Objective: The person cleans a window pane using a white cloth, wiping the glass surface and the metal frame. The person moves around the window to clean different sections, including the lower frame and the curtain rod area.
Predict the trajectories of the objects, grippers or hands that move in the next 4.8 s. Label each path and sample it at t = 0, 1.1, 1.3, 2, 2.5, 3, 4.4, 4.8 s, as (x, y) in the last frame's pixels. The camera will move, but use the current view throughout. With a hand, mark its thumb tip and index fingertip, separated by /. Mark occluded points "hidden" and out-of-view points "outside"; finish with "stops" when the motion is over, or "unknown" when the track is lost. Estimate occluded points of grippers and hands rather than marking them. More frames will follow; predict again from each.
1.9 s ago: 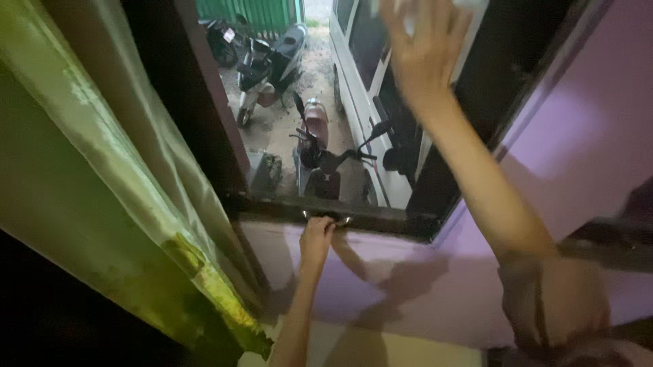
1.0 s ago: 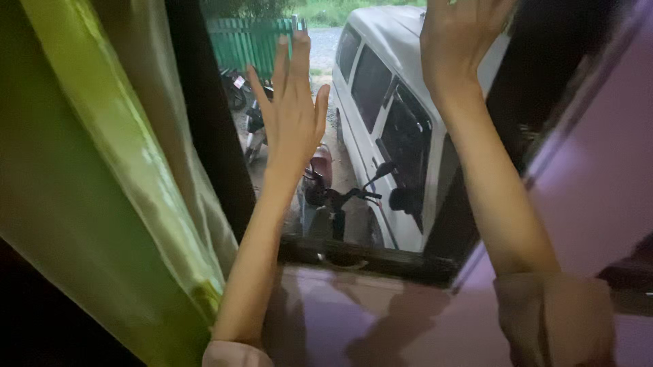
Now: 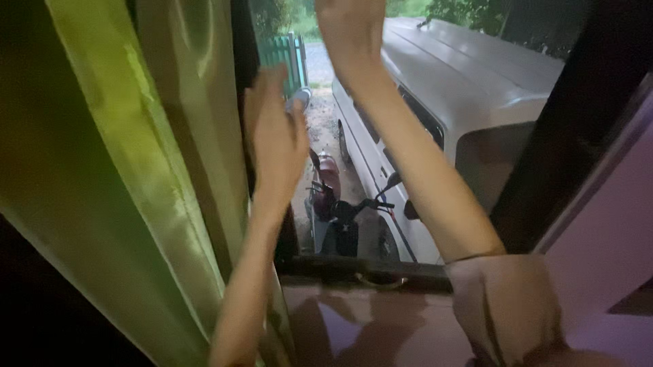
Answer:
small white cloth: hidden (279, 96) (289, 129) (306, 195) (329, 182) (338, 163) (334, 248) (373, 259)
green satin curtain: (148, 173) (113, 193) (114, 213) (153, 247) (171, 236) (211, 325) stops
left hand: (295, 98)/(283, 66) (212, 105)/(207, 71) (220, 111)/(212, 80) (248, 186)/(253, 159) (300, 189)/(299, 175) (324, 172)/(330, 163) (295, 270)/(296, 251) (312, 277)/(313, 263)

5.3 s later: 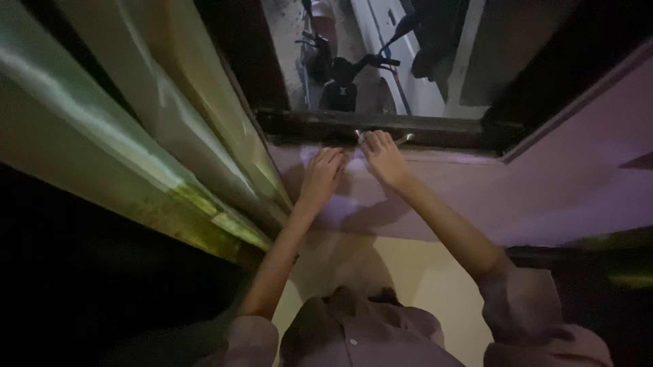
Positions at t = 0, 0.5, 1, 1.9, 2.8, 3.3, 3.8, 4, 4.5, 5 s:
small white cloth: (362, 138) (391, 155) (367, 152) (368, 152) (384, 145) (469, 135) (460, 133) (464, 138) (482, 139) (504, 139)
left hand: (342, 166)/(343, 154) (346, 166)/(344, 160) (344, 173)/(344, 159) (336, 177)/(343, 149) (340, 168)/(350, 147) (367, 163)/(360, 147) (436, 163)/(436, 140) (442, 158)/(443, 138) (446, 163)/(450, 139) (450, 162)/(454, 137)
right hand: (369, 161)/(364, 142) (386, 159)/(384, 155) (377, 156)/(369, 149) (383, 163)/(370, 155) (397, 161)/(389, 156) (475, 142)/(471, 136) (472, 148)/(466, 135) (471, 149)/(466, 137) (468, 157)/(468, 145) (516, 140)/(514, 133)

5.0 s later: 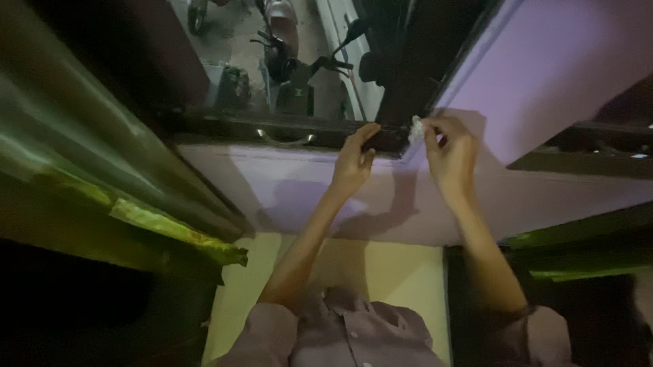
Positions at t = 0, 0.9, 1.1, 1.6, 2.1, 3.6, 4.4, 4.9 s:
small white cloth: (416, 131) (420, 146) (415, 150) (405, 143) hidden (446, 129) (376, 132) hidden
left hand: (372, 153)/(375, 128) (401, 162)/(398, 156) (396, 155)/(395, 153) (386, 152)/(380, 142) (376, 145)/(369, 135) (353, 151)/(354, 137) (339, 141)/(338, 129) (338, 150)/(338, 134)
right hand: (427, 132)/(425, 125) (431, 149)/(433, 140) (425, 152)/(426, 144) (410, 150)/(410, 139) (397, 154)/(395, 139) (453, 136)/(453, 128) (386, 138)/(380, 127) (389, 144)/(385, 132)

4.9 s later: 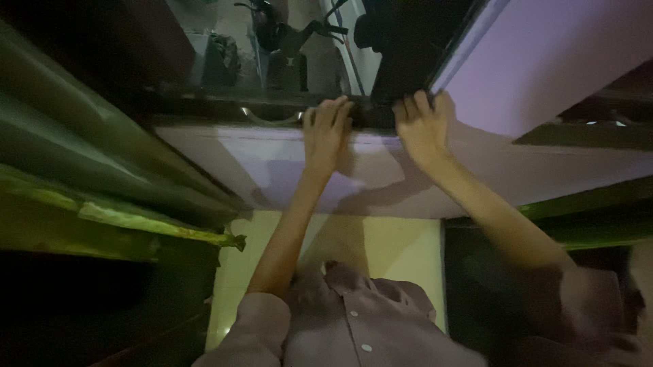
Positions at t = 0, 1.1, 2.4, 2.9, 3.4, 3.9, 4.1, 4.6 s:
small white cloth: hidden (383, 103) (113, 80) (120, 73) (128, 66) (144, 75) (151, 79) (168, 88)
green satin curtain: (77, 163) (77, 163) (18, 102) (19, 106) (32, 117) (21, 109) (23, 96) (5, 110)
left hand: (346, 123)/(346, 106) (321, 130)/(318, 114) (101, 93)/(79, 74) (112, 99)/(89, 72) (110, 104)/(90, 74) (105, 105)/(85, 73) (105, 105)/(85, 72) (121, 124)/(98, 94)
right hand: (401, 117)/(398, 104) (390, 109)/(389, 103) (120, 77)/(116, 74) (142, 91)/(140, 85) (136, 69)/(129, 65) (152, 92)/(148, 84) (172, 92)/(168, 85) (182, 91)/(177, 88)

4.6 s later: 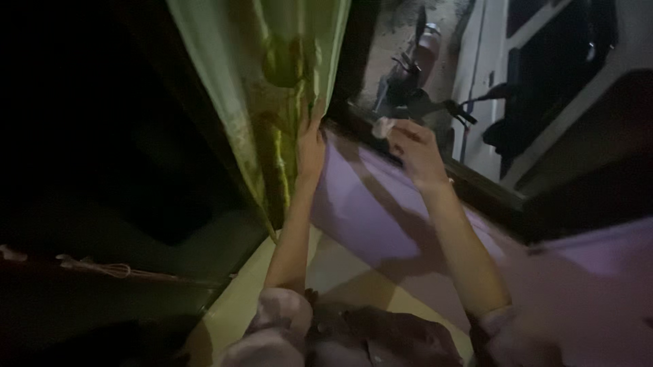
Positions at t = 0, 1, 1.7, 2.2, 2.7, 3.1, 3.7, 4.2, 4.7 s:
small white cloth: (383, 127) (481, 251) outside outside outside outside outside outside outside
green satin curtain: (270, 87) (392, 303) stops
left hand: (317, 129)/(323, 105) (440, 254)/(446, 234) outside outside outside outside outside outside outside
right hand: (391, 134)/(388, 131) (486, 259)/(486, 254) outside outside outside outside outside outside outside

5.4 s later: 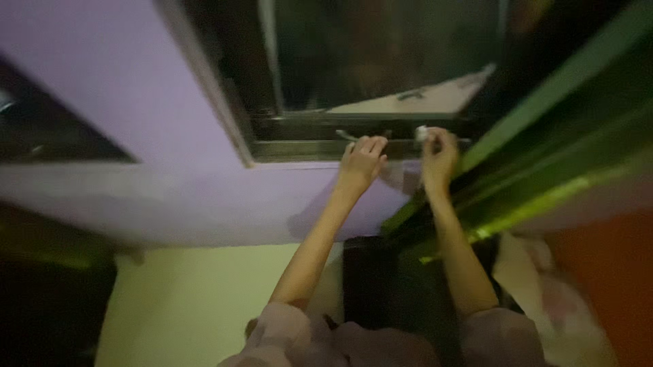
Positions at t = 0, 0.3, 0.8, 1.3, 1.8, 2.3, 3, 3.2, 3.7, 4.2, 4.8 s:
small white cloth: (421, 134) (477, 137) (474, 138) (471, 139) (439, 140) (425, 149) (415, 110) (410, 109) (382, 124) (363, 141) (363, 157)
dark-framed window sash with metal handle: (377, 56) (377, 56) (407, 60) (403, 54) (386, 54) (356, 16) outside outside outside outside outside
dark green curtain: (556, 133) (593, 147) (618, 173) (626, 172) (540, 195) stops
left hand: (383, 156)/(380, 137) (378, 160)/(369, 134) (364, 160)/(367, 156) (363, 156)/(366, 151) (359, 145)/(358, 144) (332, 115)/(334, 110) (334, 95)/(331, 97) (330, 96)/(328, 96) (338, 89)/(335, 90) (339, 87)/(339, 88) (365, 73)/(363, 72)
right hand: (430, 134)/(431, 131) (483, 138)/(483, 134) (479, 141)/(478, 138) (477, 147)/(474, 139) (446, 142)/(446, 135) (430, 150)/(428, 147) (421, 106)/(419, 106) (418, 108)/(417, 107) (388, 124)/(386, 119) (363, 138)/(362, 134) (387, 148)/(381, 146)

